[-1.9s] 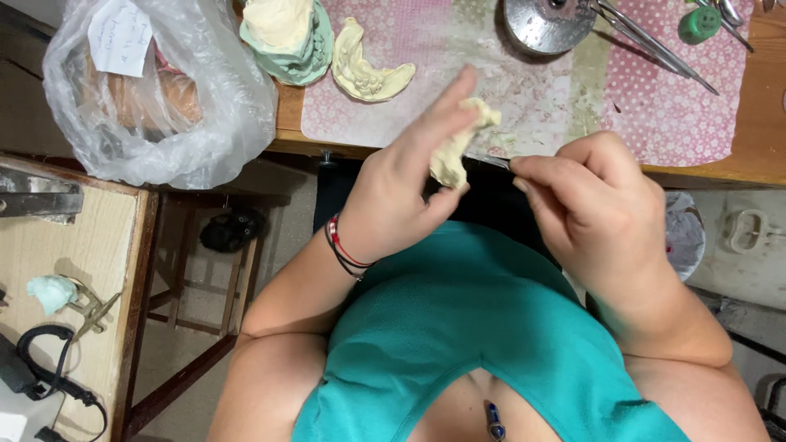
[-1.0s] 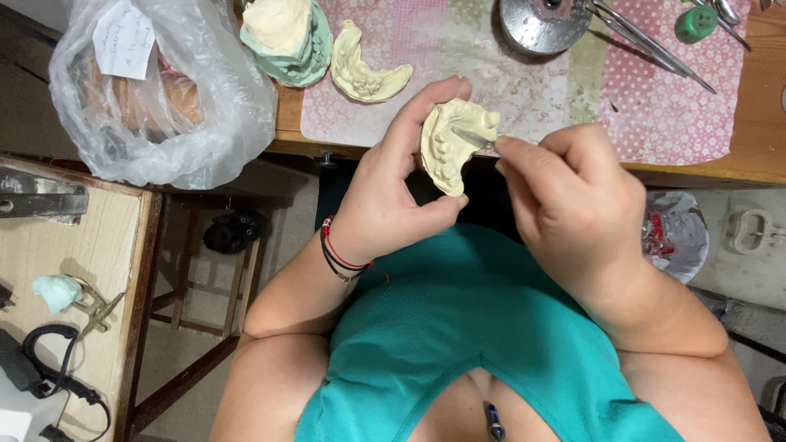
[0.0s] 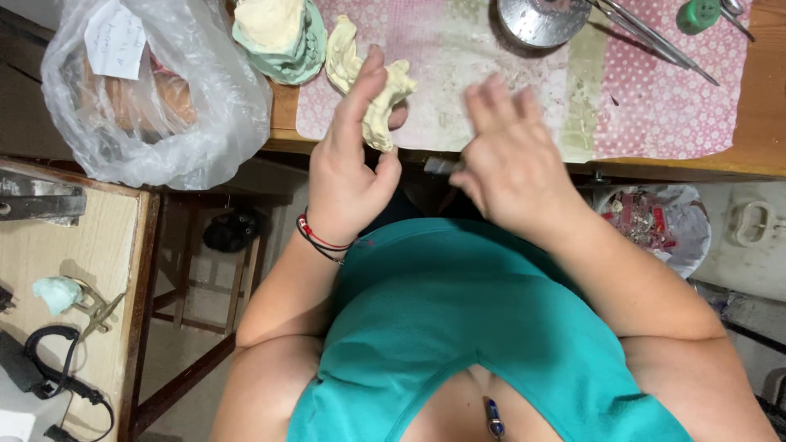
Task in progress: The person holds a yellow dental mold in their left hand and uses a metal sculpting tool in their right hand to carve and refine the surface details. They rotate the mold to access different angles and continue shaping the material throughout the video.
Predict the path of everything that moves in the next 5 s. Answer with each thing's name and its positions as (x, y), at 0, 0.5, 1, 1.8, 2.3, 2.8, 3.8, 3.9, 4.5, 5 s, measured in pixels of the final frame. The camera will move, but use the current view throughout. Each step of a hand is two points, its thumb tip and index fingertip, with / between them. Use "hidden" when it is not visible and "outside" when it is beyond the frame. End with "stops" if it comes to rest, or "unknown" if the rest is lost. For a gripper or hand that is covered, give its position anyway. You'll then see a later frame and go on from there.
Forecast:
yellow upper-jaw dental mold: (386, 103) (377, 102) (398, 159) (428, 165) (430, 161) (428, 157) (438, 158) stops
metal scalpel sculpting tool: (450, 168) (445, 250) (537, 151) (500, 161) (495, 158) (494, 156) (505, 159) (502, 160) (508, 160) (503, 155)
left hand: (382, 148)/(381, 78) (384, 147)/(366, 70) (369, 172)/(414, 108) (419, 156)/(446, 137) (415, 140)/(463, 133) (404, 130)/(463, 133) (413, 120)/(473, 145) (411, 113)/(478, 148) (414, 134)/(465, 142) (409, 126)/(473, 147)
right hand: (447, 177)/(479, 157) (442, 250)/(455, 233) (544, 156)/(562, 150) (492, 162)/(539, 170) (486, 156)/(550, 177) (479, 159)/(534, 177) (485, 158)/(538, 180) (484, 162)/(536, 182) (498, 159)/(546, 176) (487, 160)/(534, 171)

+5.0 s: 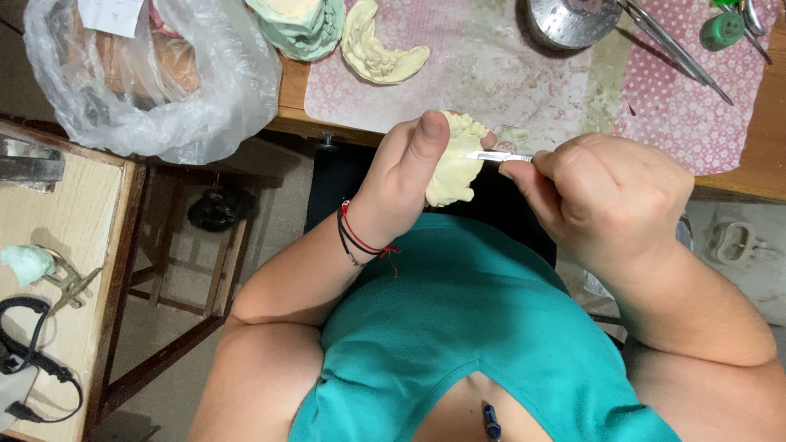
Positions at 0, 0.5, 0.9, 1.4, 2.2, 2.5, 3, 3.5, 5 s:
yellow upper-jaw dental mold: (456, 158) (451, 158) (479, 165) (422, 147) (332, 112) (344, 96) (418, 108) (430, 122) (497, 146)
metal scalpel sculpting tool: (523, 157) (520, 155) (528, 156) (500, 182) (455, 222) (439, 241) (508, 211) (773, 196) (556, 176)
left hand: (436, 118)/(493, 146) (420, 116)/(494, 147) (501, 215)/(499, 123) (444, 190)/(423, 75) (299, 132)/(348, 59) (303, 108)/(359, 43) (402, 147)/(425, 57) (416, 167)/(424, 71) (509, 227)/(489, 99)
right hand: (507, 160)/(553, 176) (501, 161)/(547, 173) (513, 162)/(546, 160) (547, 148)/(554, 146) (438, 216)/(464, 199) (434, 226)/(448, 217) (515, 189)/(529, 195) (707, 211)/(753, 194) (570, 188)/(574, 176)

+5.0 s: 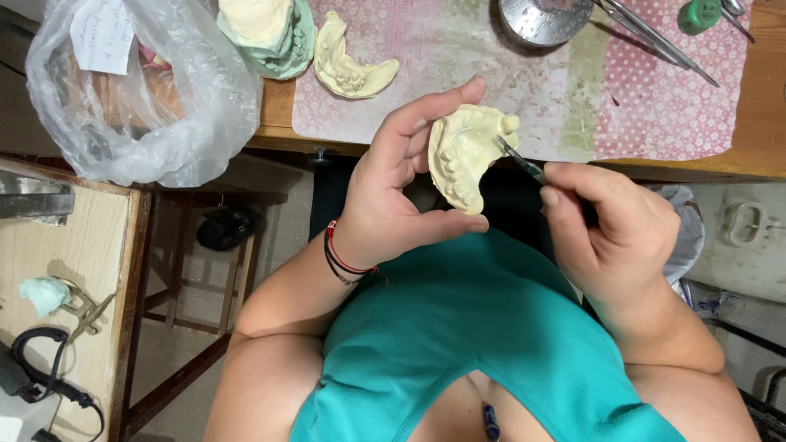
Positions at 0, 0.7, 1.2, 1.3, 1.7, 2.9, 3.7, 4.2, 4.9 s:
yellow upper-jaw dental mold: (468, 151) (465, 160) (462, 159) (458, 159) (448, 154) (439, 166) (429, 173) stops
metal scalpel sculpting tool: (538, 174) (524, 180) (525, 170) (512, 176) (562, 183) (572, 185) (509, 192) (502, 191) (497, 191)
left hand: (488, 229)/(456, 106) (479, 235)/(457, 120) (474, 215)/(468, 117) (467, 214)/(462, 110) (446, 223)/(439, 96) (400, 189)/(446, 109) (416, 151)/(459, 155) (433, 153)/(425, 184) (421, 147)/(404, 182)
right hand: (552, 185)/(556, 173) (538, 190)/(540, 177) (540, 178)/(541, 173) (536, 189)/(530, 181) (572, 195)/(584, 185) (571, 199)/(579, 176) (516, 202)/(523, 195) (510, 196)/(523, 200) (503, 198)/(515, 199)

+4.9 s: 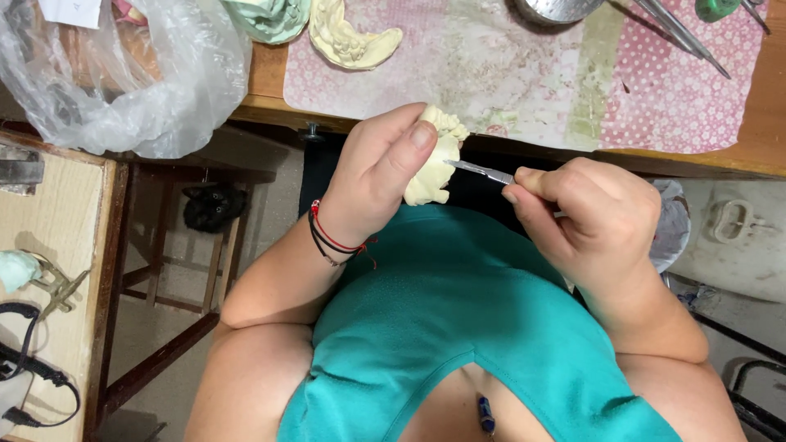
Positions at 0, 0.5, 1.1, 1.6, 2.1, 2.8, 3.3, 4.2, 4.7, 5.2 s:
yellow upper-jaw dental mold: (436, 156) (439, 156) (447, 158) (447, 151) (444, 163) (445, 164) (445, 160) (445, 162) (474, 192) (427, 123)
metal scalpel sculpting tool: (504, 178) (507, 177) (504, 180) (505, 171) (511, 182) (507, 179) (500, 176) (501, 171) (530, 166) (538, 159)
left hand: (430, 126)/(407, 163) (431, 122)/(418, 164) (441, 122)/(430, 172) (437, 110)/(452, 182) (446, 145)/(439, 157) (446, 134)/(416, 164) (446, 129)/(424, 167) (439, 132)/(430, 168) (495, 242)/(498, 145) (426, 148)/(430, 70)
right hand: (510, 185)/(522, 187) (515, 184)/(525, 188) (508, 185)/(522, 189) (507, 176)/(525, 184) (515, 190)/(527, 189) (508, 187)/(525, 189) (501, 182)/(521, 187) (500, 176)/(518, 184) (528, 176)/(542, 162) (551, 163)/(553, 156)

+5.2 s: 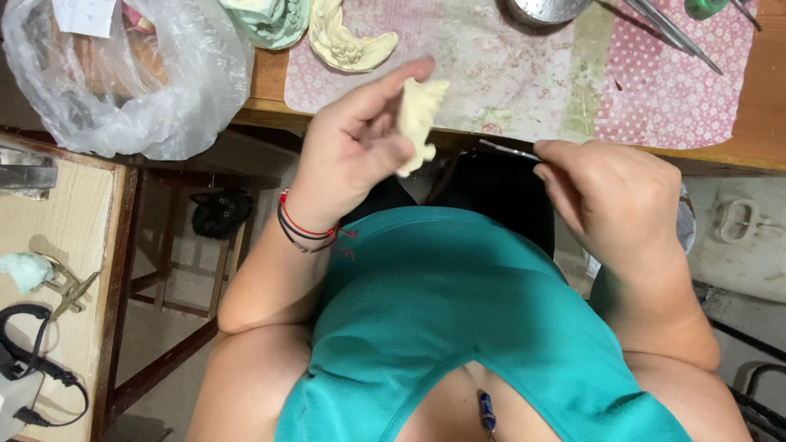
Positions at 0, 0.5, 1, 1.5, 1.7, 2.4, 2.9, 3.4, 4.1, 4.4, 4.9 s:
yellow upper-jaw dental mold: (419, 120) (430, 132) (432, 129) (438, 134) (440, 132) (441, 134) (444, 131) (446, 128) (431, 117) (428, 96) (418, 135)
metal scalpel sculpting tool: (531, 155) (481, 143) (479, 141) (487, 146) (496, 139) (502, 150) (514, 141) (508, 154) (507, 169) (595, 117) (629, 83)
left hand: (418, 143)/(422, 69) (423, 105)/(417, 146) (428, 96)/(399, 143) (434, 100)/(407, 154) (431, 100)/(421, 150) (442, 115)/(457, 106) (445, 129)/(459, 91) (440, 133)/(459, 87) (404, 100)/(460, 87) (410, 92)/(444, 54) (451, 157)/(436, 117)
right hand: (543, 158)/(545, 152) (517, 151)/(503, 144) (512, 148)/(502, 143) (518, 146)/(506, 152) (524, 154)/(514, 150) (520, 160)/(518, 153) (530, 152)/(532, 147) (525, 162)/(527, 159) (520, 178)/(518, 171) (596, 125)/(604, 119) (620, 91)/(639, 81)

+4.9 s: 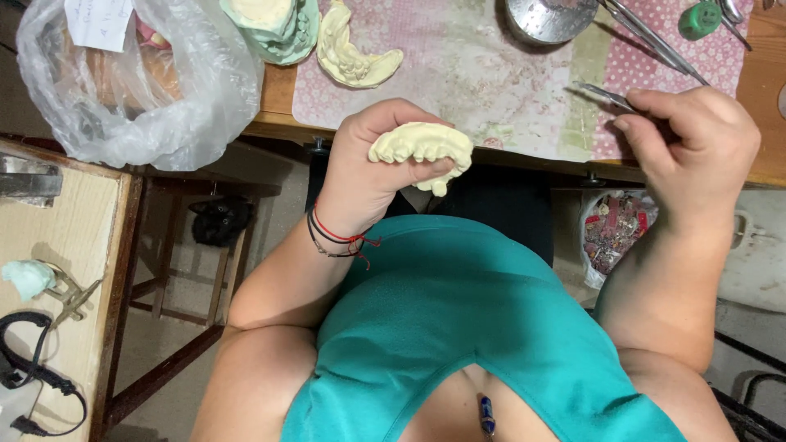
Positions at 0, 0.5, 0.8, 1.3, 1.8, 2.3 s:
yellow upper-jaw dental mold: (424, 150) (423, 136) (443, 138) (456, 100) (451, 107) (451, 107)
metal scalpel sculpting tool: (626, 103) (612, 112) (612, 112) (612, 112) (612, 112) hidden
left hand: (455, 171)/(441, 133) (437, 130)/(441, 83) (434, 158)/(449, 82) (433, 161)/(422, 84) (245, 182)/(260, 194) (154, 39)/(148, 59)
right hand: (617, 108)/(635, 98) (619, 102)/(630, 97) (446, 215)/(482, 144) (485, 132)/(484, 86) (489, 149)/(500, 97) (523, 120)/(528, 97)

